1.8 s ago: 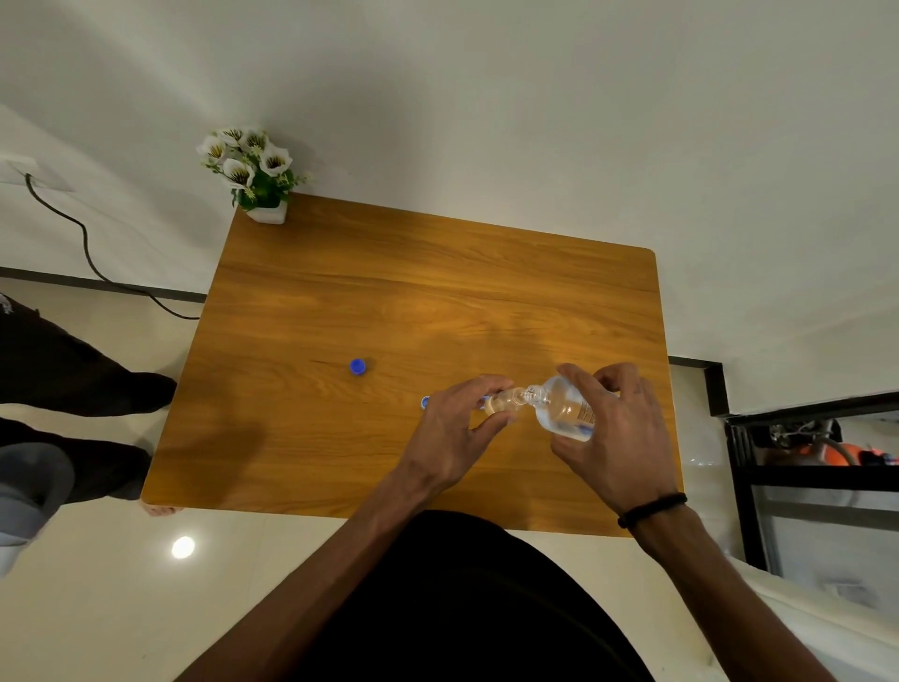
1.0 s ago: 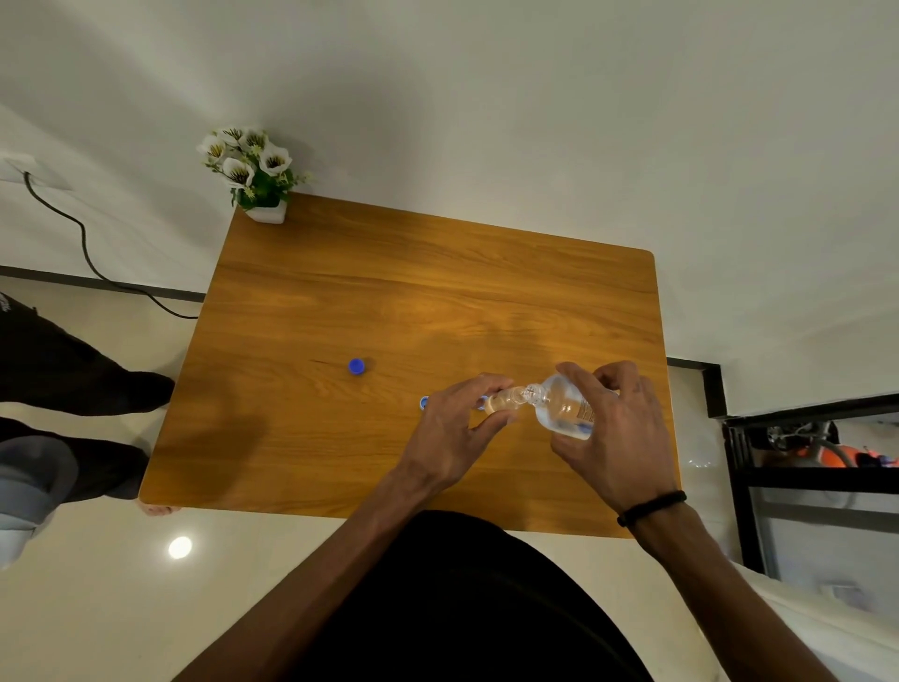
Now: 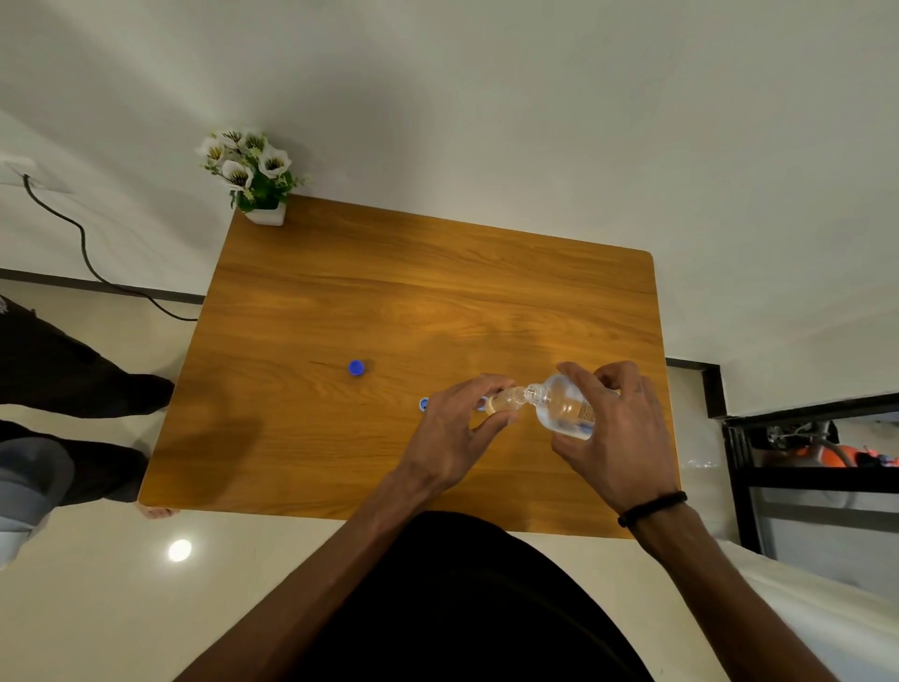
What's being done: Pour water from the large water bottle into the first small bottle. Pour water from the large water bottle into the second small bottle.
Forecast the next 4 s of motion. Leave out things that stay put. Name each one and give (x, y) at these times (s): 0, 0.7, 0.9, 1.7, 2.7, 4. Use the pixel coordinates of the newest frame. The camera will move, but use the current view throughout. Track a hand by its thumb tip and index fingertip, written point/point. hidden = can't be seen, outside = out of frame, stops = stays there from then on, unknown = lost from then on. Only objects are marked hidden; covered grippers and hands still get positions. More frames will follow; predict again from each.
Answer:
large clear water bottle: (569, 408) (562, 412) (560, 413) (532, 400) (504, 411) (499, 426)
small clear bottle: (503, 401) (507, 400) (508, 400) (476, 379) (448, 376) (448, 375)
left hand: (515, 410)/(511, 378) (516, 409)/(513, 379) (518, 411)/(514, 380) (485, 389)/(479, 364) (451, 381)/(451, 371) (445, 421)/(439, 395)
right hand: (553, 436)/(567, 371) (534, 433)/(560, 375) (532, 437)/(558, 380) (510, 412)/(539, 377) (485, 423)/(512, 388) (480, 444)/(505, 402)

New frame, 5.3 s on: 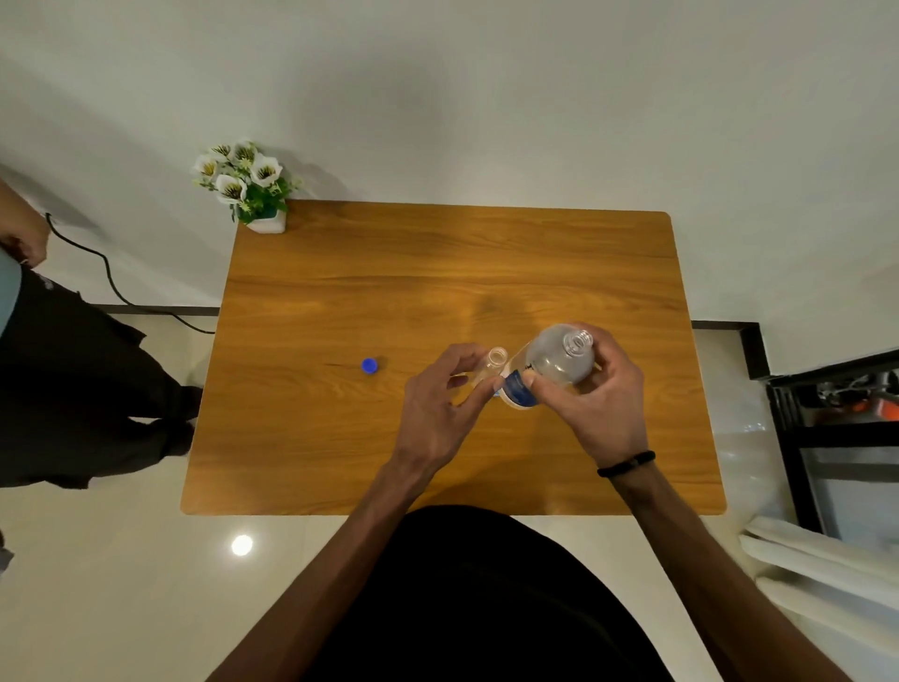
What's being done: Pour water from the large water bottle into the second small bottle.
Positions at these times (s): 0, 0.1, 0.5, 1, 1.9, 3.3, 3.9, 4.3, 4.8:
large clear water bottle: (549, 366) (555, 367) (562, 368) (564, 363) (566, 361) (573, 362) (578, 361) stops
small clear bottle: (489, 366) (490, 365) (492, 365) (499, 366) (502, 365) (507, 366) (511, 365) stops
left hand: (500, 376)/(485, 350) (499, 376)/(485, 348) (500, 377)/(487, 343) (508, 378)/(494, 342) (515, 377)/(500, 341) (519, 378)/(504, 340) (524, 376)/(510, 339) stops
right hand: (527, 376)/(559, 330) (525, 377)/(559, 325) (534, 395)/(550, 333) (546, 390)/(556, 327) (553, 390)/(561, 324) (560, 395)/(565, 325) (566, 392)/(570, 324) stops

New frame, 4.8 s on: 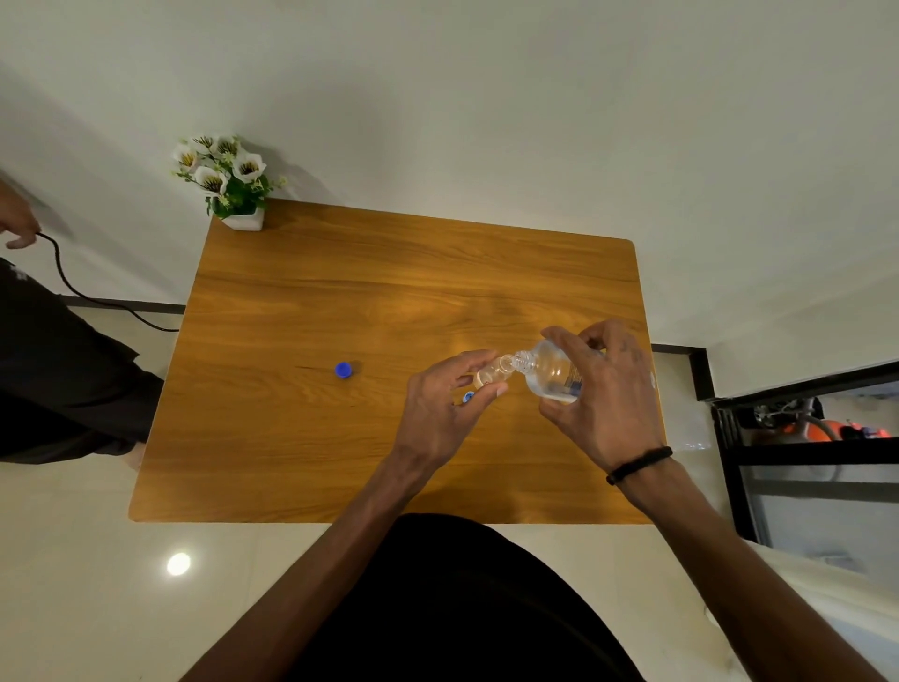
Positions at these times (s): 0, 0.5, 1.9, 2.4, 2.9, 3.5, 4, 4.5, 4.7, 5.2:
large clear water bottle: (556, 371) (556, 371) (556, 370) (557, 373) (558, 374) (557, 375) (544, 387) (523, 402) (516, 407) (507, 419)
small clear bottle: (494, 371) (494, 371) (495, 370) (496, 372) (497, 373) (496, 374) (493, 376) (473, 402) (467, 405) (450, 417)
left hand: (506, 382)/(495, 348) (506, 382)/(495, 349) (506, 381)/(493, 347) (507, 383)/(494, 349) (508, 385)/(495, 349) (508, 384)/(497, 350) (502, 386)/(493, 355) (483, 411)/(472, 386) (474, 417)/(467, 392) (458, 424)/(453, 409)
right hand: (545, 401)/(552, 335) (545, 402)/(552, 337) (544, 400)/(550, 333) (544, 404)/(552, 336) (547, 406)/(554, 339) (544, 407)/(553, 340) (514, 410)/(536, 354) (498, 420)/(525, 374) (491, 427)/(516, 384) (485, 435)/(509, 395)

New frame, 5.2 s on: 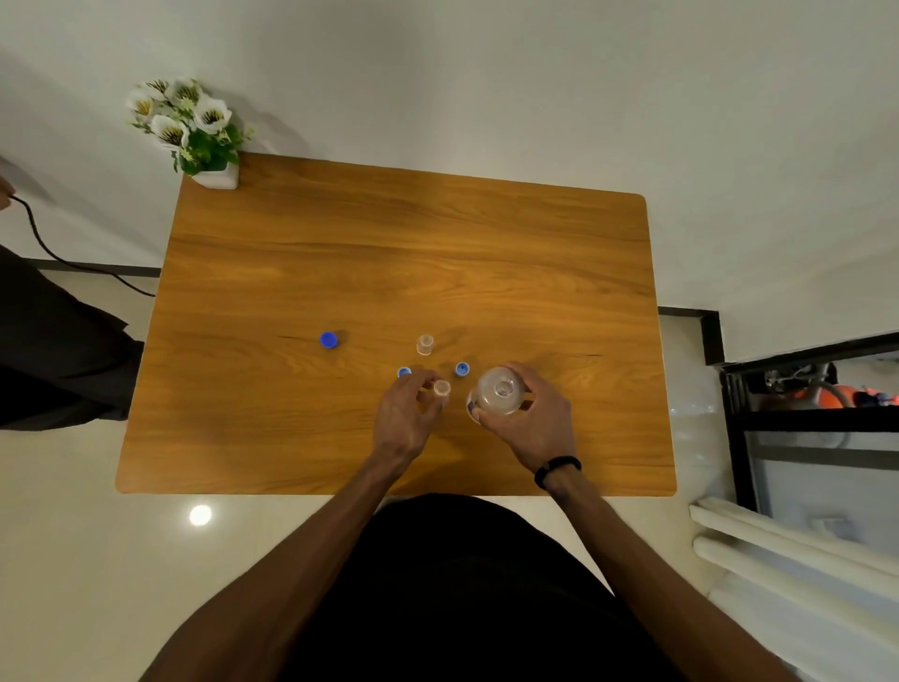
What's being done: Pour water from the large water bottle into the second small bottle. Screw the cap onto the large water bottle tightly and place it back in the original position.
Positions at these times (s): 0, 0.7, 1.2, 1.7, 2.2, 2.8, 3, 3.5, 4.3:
large clear water bottle: (496, 394) (479, 413) (443, 453) (387, 449) (355, 425) (358, 421) (358, 415) (353, 414) (320, 337)
dark blue bottle cap: (329, 340) (329, 340) (317, 340) (312, 384) (339, 399) (341, 409) (339, 401) (336, 403) (302, 324)
left hand: (447, 397)/(441, 382) (431, 410)/(427, 380) (343, 363)/(335, 331) (320, 384)/(321, 371) (348, 407)/(341, 395) (356, 409)/(354, 397) (353, 400)/(348, 387) (336, 413)/(353, 381) (296, 334)/(313, 307)
right hand: (472, 411)/(499, 368) (460, 435)/(483, 386) (418, 472)/(447, 427) (359, 473)/(390, 423) (329, 449)/(350, 406) (335, 442)/(346, 411) (336, 436)/(348, 392) (334, 432)/(349, 402) (292, 348)/(310, 320)

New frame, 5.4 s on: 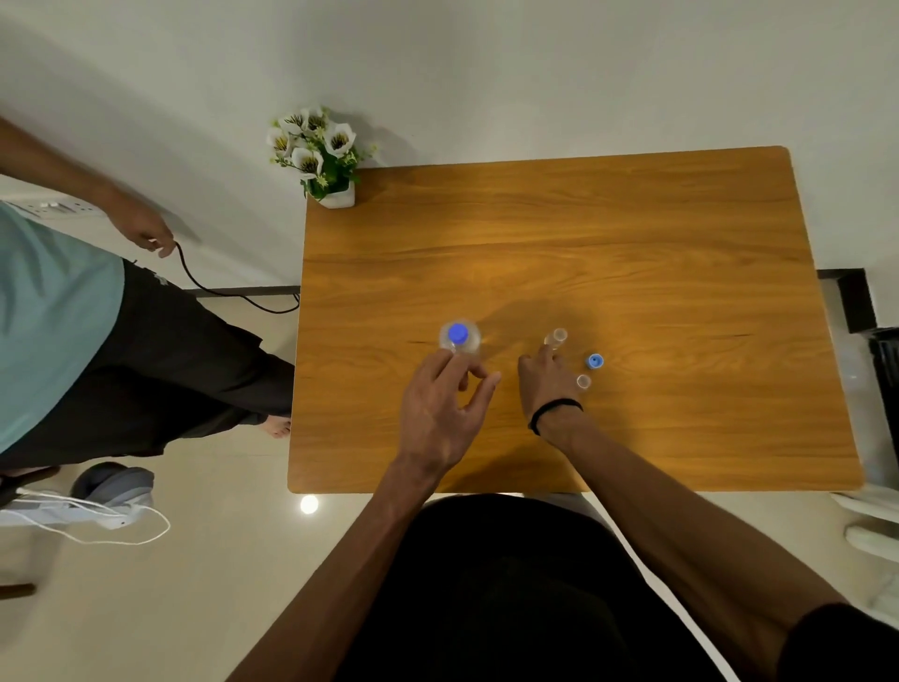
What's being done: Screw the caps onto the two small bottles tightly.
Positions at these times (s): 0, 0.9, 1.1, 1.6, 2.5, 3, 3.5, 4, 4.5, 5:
small clear bottle: (556, 339) (556, 339) (556, 339) (557, 335) (597, 318) (626, 327) (644, 330) (650, 327) (654, 328) (657, 325)
small light blue cap: hidden (598, 356) (608, 331) (601, 307) (629, 294) (666, 304) (691, 303) (697, 301) (707, 300) (705, 307)
left hand: (493, 375)/(477, 378) (555, 363)/(531, 330) (564, 357)/(542, 323) (570, 343)/(562, 323) (619, 329)/(611, 303) (649, 335)/(647, 305) (672, 334)/(669, 307) (685, 333)/(671, 306) (690, 331)/(686, 301) (697, 330)/(682, 303)
right hand: (538, 376)/(532, 369) (587, 365)/(594, 352) (599, 339)/(609, 329) (597, 313)/(601, 306) (633, 296)/(639, 289) (659, 318)/(673, 295) (663, 312)/(683, 292) (690, 320)/(692, 288) (679, 309)/(712, 304) (702, 321)/(691, 278)

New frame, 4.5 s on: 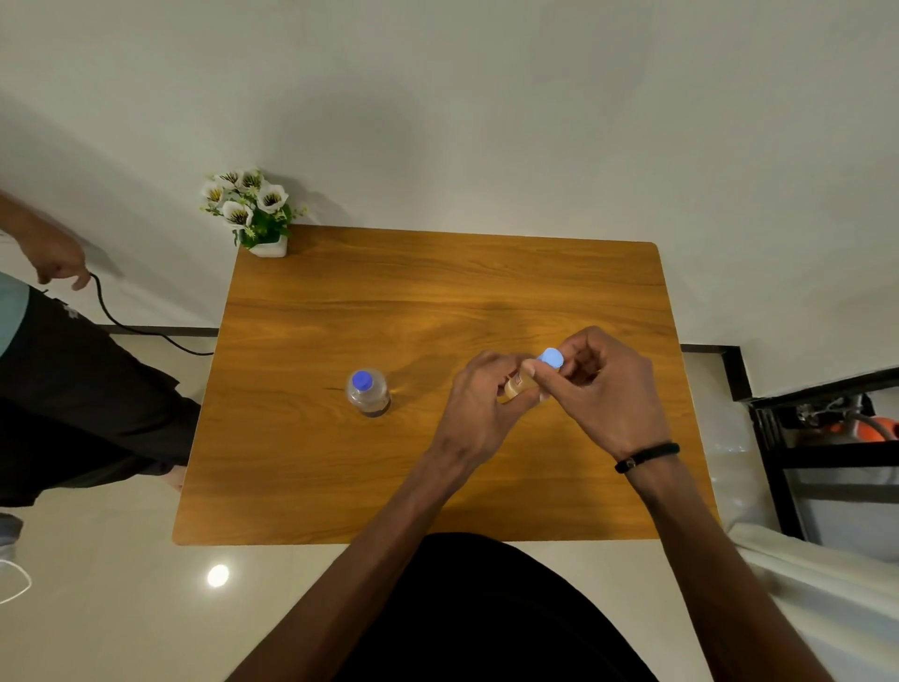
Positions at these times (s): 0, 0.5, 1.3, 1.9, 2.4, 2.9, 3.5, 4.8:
small clear bottle: (521, 381) (522, 379) (523, 381) (514, 390) (513, 395) (499, 405) (471, 389) (471, 403)
small light blue cap: (549, 359) (547, 364) (547, 368) (540, 373) (537, 382) (525, 392) (484, 379) (473, 400)
left hand: (545, 385)/(545, 359) (549, 384)/(543, 361) (547, 389)/(541, 360) (541, 398)/(534, 370) (531, 403)/(529, 375) (524, 413)/(519, 386) (479, 400)/(478, 368) (485, 439)/(478, 418)
right hand: (530, 365)/(558, 362) (548, 376)/(538, 340) (553, 378)/(543, 345) (534, 382)/(551, 368) (525, 405)/(540, 356) (524, 403)/(521, 382) (482, 386)/(484, 380) (500, 417)/(493, 408)

